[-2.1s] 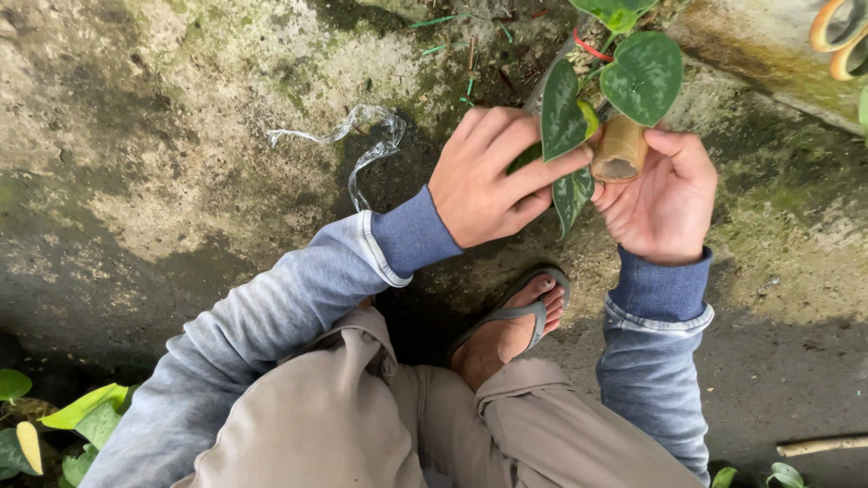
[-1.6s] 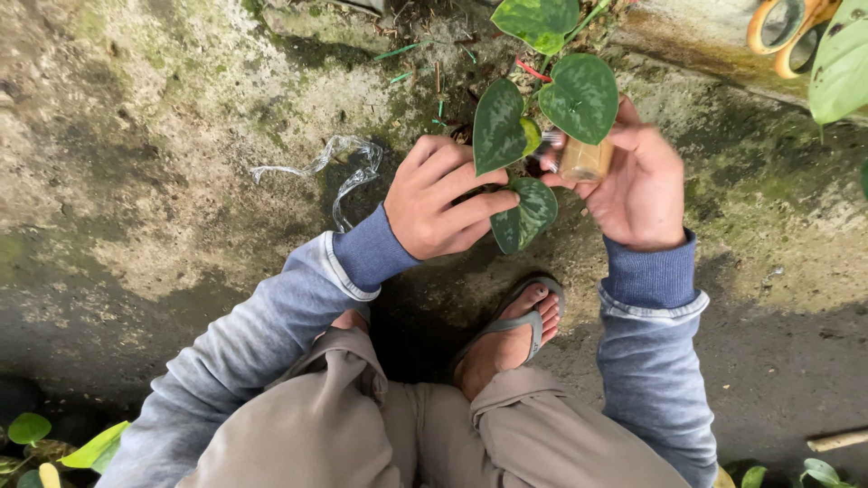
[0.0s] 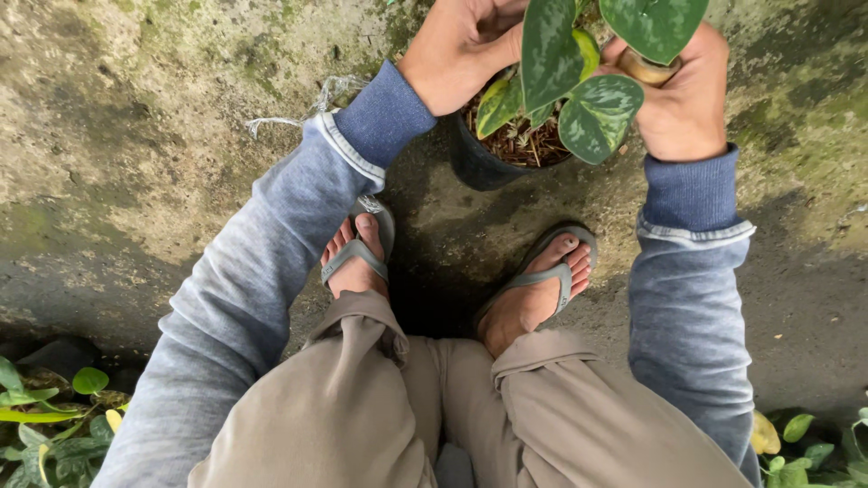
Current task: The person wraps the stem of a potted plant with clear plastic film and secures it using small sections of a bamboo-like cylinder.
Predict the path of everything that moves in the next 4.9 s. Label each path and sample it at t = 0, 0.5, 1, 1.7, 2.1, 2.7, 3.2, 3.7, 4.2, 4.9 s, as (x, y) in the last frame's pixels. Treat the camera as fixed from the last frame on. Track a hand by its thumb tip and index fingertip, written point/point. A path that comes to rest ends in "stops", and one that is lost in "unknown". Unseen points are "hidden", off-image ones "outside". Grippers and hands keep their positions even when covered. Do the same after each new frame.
roll of clear plastic film on a tan core: (651, 62) hidden hidden outside outside outside outside outside outside outside
left hand: (533, 42)/(554, 5) (537, 42)/outside (531, 38)/outside (532, 31)/outside (524, 20)/outside (523, 23)/outside (538, 6)/outside (492, 17)/outside (487, 9)/outside (531, 95)/(513, 64)
right hand: (590, 73)/(606, 63) (621, 38)/(618, 45) (597, 20)/outside (583, 38)/outside (695, 51)/(729, 33) (566, 121)/(565, 104) (558, 135)/(561, 116) (557, 85)/(565, 58) (503, 88)/outside (502, 9)/outside

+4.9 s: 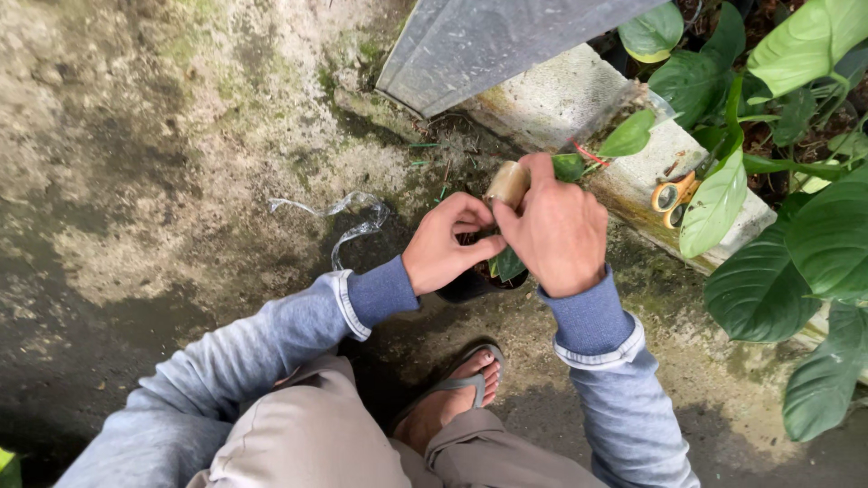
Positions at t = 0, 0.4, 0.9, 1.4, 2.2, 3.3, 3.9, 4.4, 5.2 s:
roll of clear plastic film on a tan core: (509, 184) (525, 189) (552, 212) (551, 254) (558, 267) (562, 237) hidden hidden (482, 182)
left hand: (499, 245)/(489, 227) (512, 255)/(501, 242) (505, 263)/(492, 252) (502, 258)/(489, 248) (492, 202)/(492, 214) (512, 222)/(532, 195) (493, 197)/(505, 193) (488, 198)/(492, 155) (500, 206)/(495, 188)
right hand: (500, 200)/(529, 172) (529, 208)/(546, 168) (578, 230)/(562, 180) (564, 276)/(554, 238) (547, 274)/(582, 257) (534, 238)/(552, 220) (523, 206)/(534, 184) (508, 204)/(511, 189) (526, 252)/(525, 250)

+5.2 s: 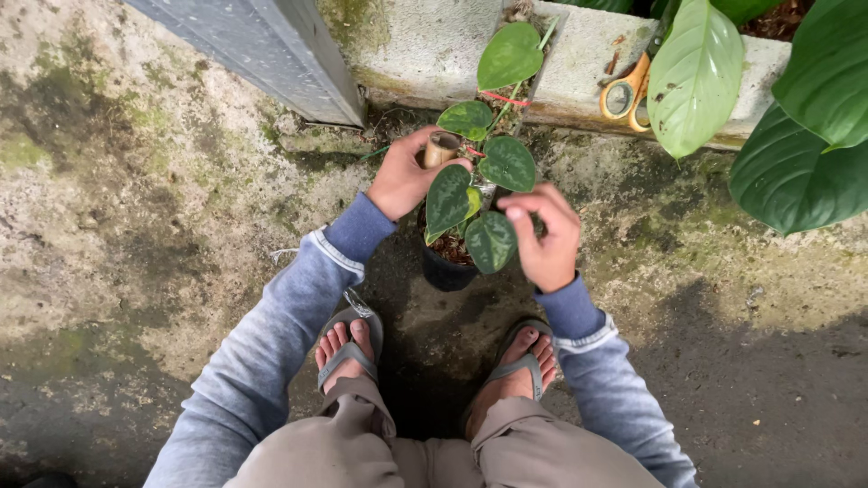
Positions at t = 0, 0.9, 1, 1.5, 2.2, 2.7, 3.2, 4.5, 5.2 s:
roll of clear plastic film on a tan core: (441, 149) (441, 149) (444, 148) (438, 157) (429, 167) (491, 165) (497, 129) (539, 240) (587, 187)
left hand: (468, 166)/(460, 149) (455, 156)/(452, 131) (447, 152)/(447, 128) (443, 188)/(434, 133) (489, 182)/(475, 128) (478, 180)/(468, 145) (468, 186)/(484, 163) (462, 189)/(472, 176) (465, 186)/(470, 173)
right hand: (508, 202)/(505, 201) (463, 221)/(455, 199) (458, 204)/(457, 179) (428, 186)/(430, 127) (439, 185)/(413, 127) (494, 181)/(498, 138) (488, 151)/(524, 109) (523, 247)/(558, 222) (575, 207)/(604, 162)

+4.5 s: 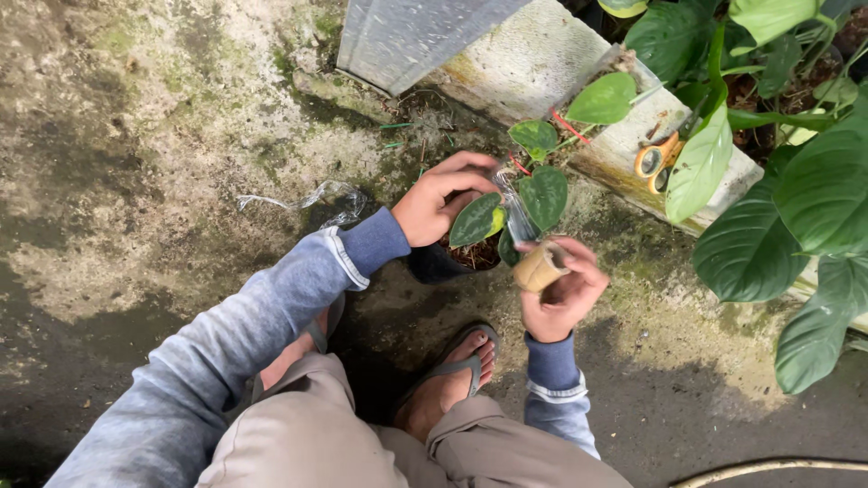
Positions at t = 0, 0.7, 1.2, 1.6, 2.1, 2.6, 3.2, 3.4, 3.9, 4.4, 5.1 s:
roll of clear plastic film on a tan core: (540, 267) (580, 231) (571, 212) (547, 212) (532, 183) (501, 167) (463, 149) (471, 160) (470, 164) (469, 171) (464, 168)
left hand: (475, 200)/(494, 192) (480, 198)/(492, 188) (471, 198)/(485, 170) (460, 195)/(472, 161) (463, 187)/(475, 161) (471, 186)/(477, 131) (475, 177)/(488, 142) (478, 179)/(490, 153) (483, 186)/(475, 166) (476, 187)/(473, 165) (472, 165)/(473, 163)
right hand: (518, 269)/(568, 257) (566, 246)/(598, 215) (561, 236)/(590, 191) (543, 224)/(549, 188) (515, 184)/(526, 159) (495, 184)/(504, 151) (497, 180)/(495, 161) (512, 186)/(512, 173) (576, 234)/(579, 228) (445, 260)/(476, 222) (466, 238)/(496, 200)

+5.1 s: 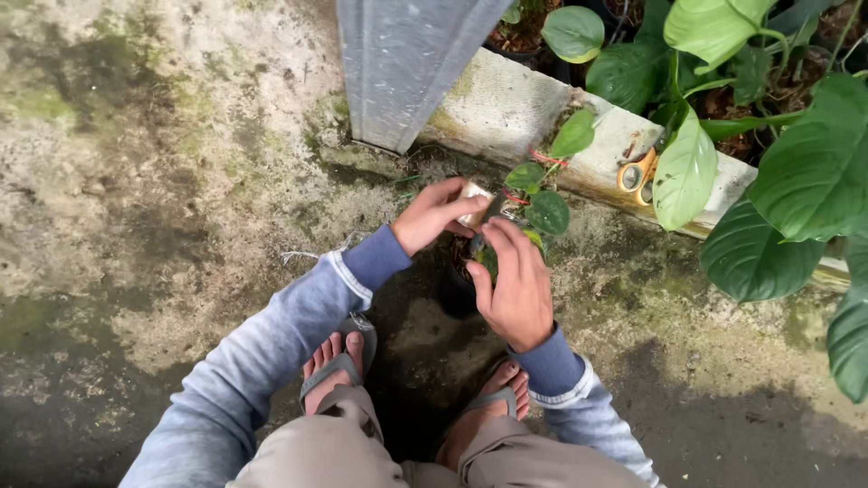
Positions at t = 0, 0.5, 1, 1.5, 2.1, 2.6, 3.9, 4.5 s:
roll of clear plastic film on a tan core: (473, 205) (479, 207) (478, 214) (550, 223) (541, 208) (523, 198) (536, 260) (552, 259)
left hand: (478, 201)/(483, 200) (480, 207)/(486, 195) (470, 227)/(487, 193) (495, 228)/(498, 193) (519, 272)/(512, 245) (492, 239)/(505, 232) (489, 245)/(491, 239) (488, 196)/(493, 202)
right hand: (470, 262)/(490, 225) (503, 223)/(500, 196) (477, 232)/(482, 181) (549, 241)/(566, 197) (540, 217)/(559, 180) (520, 212)/(534, 172) (532, 277)/(551, 241) (535, 273)/(571, 244)

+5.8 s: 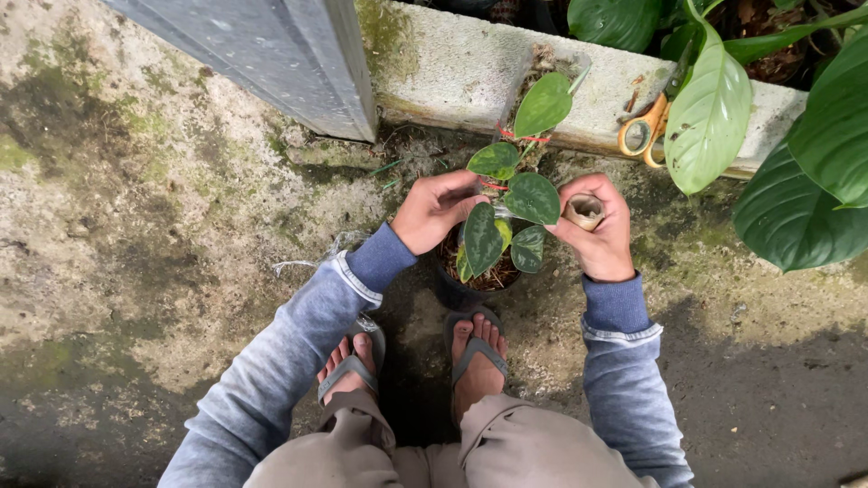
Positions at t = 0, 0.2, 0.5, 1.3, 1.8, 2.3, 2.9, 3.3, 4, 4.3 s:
roll of clear plastic film on a tan core: (583, 213) (586, 216) (579, 196) (510, 180) (470, 170) (459, 177) (471, 180) (485, 189) (522, 208) (572, 188)
left hand: (479, 203)/(488, 185) (480, 202)/(487, 183) (483, 200)/(491, 178) (485, 198)/(490, 138) (485, 197)/(490, 150) (494, 195)/(482, 167) (476, 178)/(482, 155) (478, 197)/(475, 156) (511, 202)/(520, 147) (509, 195)/(517, 145)
right hand: (547, 218)/(564, 194) (554, 220)/(576, 200) (553, 197)/(572, 181) (516, 157)/(507, 129) (509, 163)/(499, 135) (549, 197)/(555, 173) (522, 213)/(535, 205) (482, 220)/(480, 165) (523, 199)/(533, 176) (576, 180)/(585, 152)

